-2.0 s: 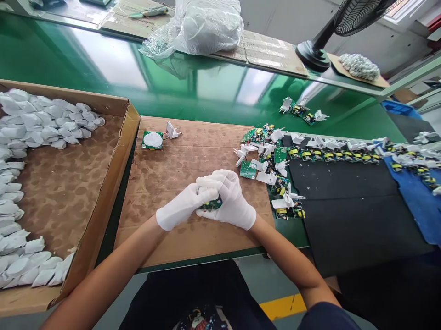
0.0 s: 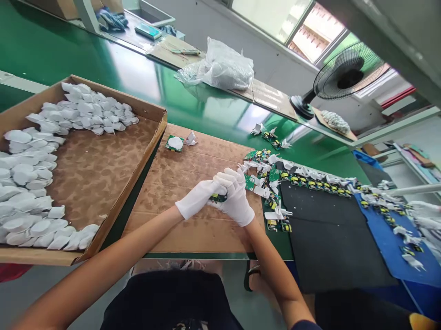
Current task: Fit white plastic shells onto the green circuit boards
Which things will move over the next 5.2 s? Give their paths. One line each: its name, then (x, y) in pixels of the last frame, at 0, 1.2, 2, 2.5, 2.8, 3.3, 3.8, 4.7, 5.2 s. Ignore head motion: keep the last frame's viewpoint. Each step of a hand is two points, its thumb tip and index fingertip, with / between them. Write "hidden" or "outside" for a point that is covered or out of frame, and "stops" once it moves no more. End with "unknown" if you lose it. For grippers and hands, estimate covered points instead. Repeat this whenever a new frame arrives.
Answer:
green circuit board with plug: (218, 196) (137, 92) stops
green circuit board with plug: (175, 144) (173, 143) hidden hidden hidden (186, 164) (208, 174) (214, 180) (214, 179)
white plastic shell: hidden hidden hidden (121, 131) (119, 130) (211, 168) (222, 178) (227, 189) (230, 184)
left hand: (225, 179)/(224, 191) (188, 161)/(204, 163) unknown
right hand: (208, 200)/(215, 178) (168, 144)/(170, 132) (115, 132)/(102, 109) (114, 127)/(115, 121) (107, 120)/(124, 129) (212, 168)/(210, 166) (226, 187)/(225, 176) (232, 189)/(228, 187) (233, 184)/(234, 184)

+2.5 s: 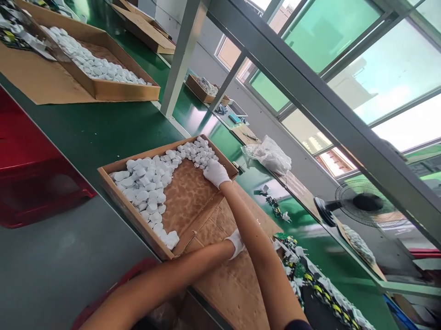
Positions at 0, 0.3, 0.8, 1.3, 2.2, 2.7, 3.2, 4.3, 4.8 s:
green circuit board with plug: hidden hidden (238, 219) (256, 239) (260, 247) (259, 245) (258, 245) (259, 259) (256, 264)
white plastic shell: (207, 172) (215, 176) (255, 233) (261, 247) (270, 262) (271, 258) (276, 262) hidden hidden
right hand: (206, 169)/(207, 165) (215, 169)/(217, 176) (257, 234)/(255, 231) (262, 259)/(264, 247) (275, 265)/(270, 261) (275, 260)/(273, 260) (280, 262)/(276, 254) (265, 261)/(269, 255) (245, 272)/(262, 245)

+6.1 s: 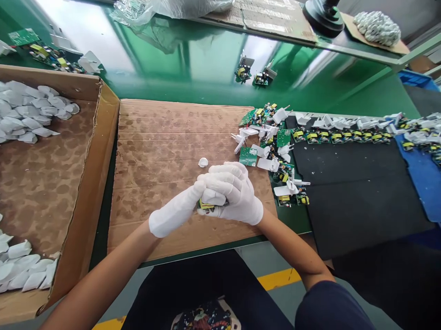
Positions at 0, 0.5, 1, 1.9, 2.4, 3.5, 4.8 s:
green circuit board with plug: (208, 205) (219, 197) (218, 193) (216, 202) (201, 211) (198, 248) (87, 60)
white plastic shell: (212, 196) (211, 190) (210, 185) (210, 188) (212, 181) (207, 189) hidden
left hand: (208, 182)/(207, 179) (201, 177)/(211, 184) unknown
right hand: (200, 209)/(198, 181) (200, 207)/(201, 173) (201, 197)/(201, 170) (199, 199)/(198, 172) (198, 200)/(201, 165) (198, 205)/(195, 179) (219, 104)/(218, 91)

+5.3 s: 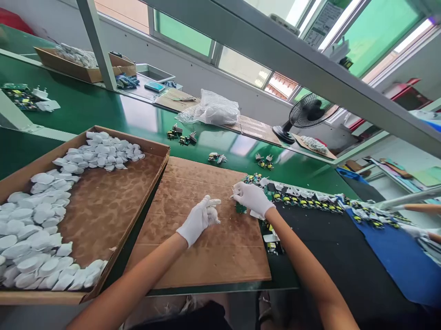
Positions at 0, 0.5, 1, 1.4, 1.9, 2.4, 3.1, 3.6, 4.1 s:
green circuit board with plug: (241, 205) (221, 212) (201, 196) (211, 209) (219, 211) (214, 208) (206, 204) (202, 204) (202, 204)
left hand: (209, 196)/(220, 202) (221, 201)/(216, 202) (196, 187)/(205, 185) (212, 198)/(216, 202) (226, 204)/(223, 213) (223, 206)/(222, 203) (213, 204)/(206, 203) (221, 223)/(217, 222) (226, 232)/(224, 231)
right hand: (235, 195)/(237, 189) (226, 196)/(228, 194) (211, 206)/(208, 198) (220, 205)/(218, 198) (237, 203)/(221, 204) (242, 197)/(226, 192) (240, 193)/(224, 189) (237, 207)/(227, 242) (215, 237)/(229, 248)

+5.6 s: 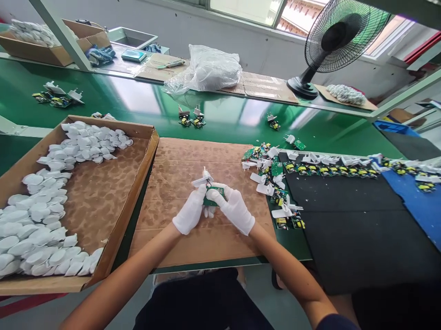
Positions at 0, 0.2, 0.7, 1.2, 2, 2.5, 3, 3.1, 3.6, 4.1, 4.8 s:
green circuit board with plug: (214, 196) (214, 196) (209, 190) (236, 189) (218, 194) (214, 194) (216, 204) (217, 201) (217, 191) (218, 196) (219, 201)
left hand: (206, 185)/(216, 203) (217, 187)/(217, 199) (206, 183)/(209, 188) (221, 204)/(227, 188) (209, 184)/(216, 194) (218, 187)/(216, 191) (218, 186)/(218, 199) (217, 186)/(215, 195) (214, 183)/(215, 191) (224, 196)/(222, 190) (218, 188)/(220, 195)
right hand: (211, 193)/(207, 186) (215, 191)/(208, 189) (211, 192)/(210, 189) (238, 176)/(227, 175) (212, 194)/(214, 188) (225, 183)/(215, 185) (218, 189)/(215, 191) (218, 187)/(214, 185) (214, 191)/(212, 181) (222, 183)/(213, 182) (222, 184)/(211, 182)

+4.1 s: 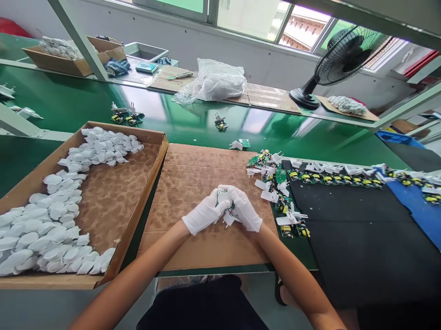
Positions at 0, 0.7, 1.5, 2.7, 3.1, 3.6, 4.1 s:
green circuit board with plug: (225, 201) (226, 206) (229, 189) (212, 192) (212, 190) (222, 197) hidden
green circuit board with plug: (244, 143) (244, 143) (244, 143) (200, 138) (220, 154) hidden hidden
green circuit board with yellow parts: (220, 124) (220, 124) (220, 124) (220, 124) (220, 124) (220, 124) (154, 115)
left hand: (230, 201)/(228, 196) (225, 193)/(226, 200) (213, 181)/(225, 194) (208, 180)/(217, 183) (207, 177)/(217, 183) (222, 181)/(230, 186) unknown
right hand: (229, 188)/(220, 188) (229, 190)/(218, 187) (227, 194)/(225, 180) (205, 142)/(207, 137) (224, 156)/(222, 153) (168, 125)/(166, 119) (177, 126)/(181, 124)

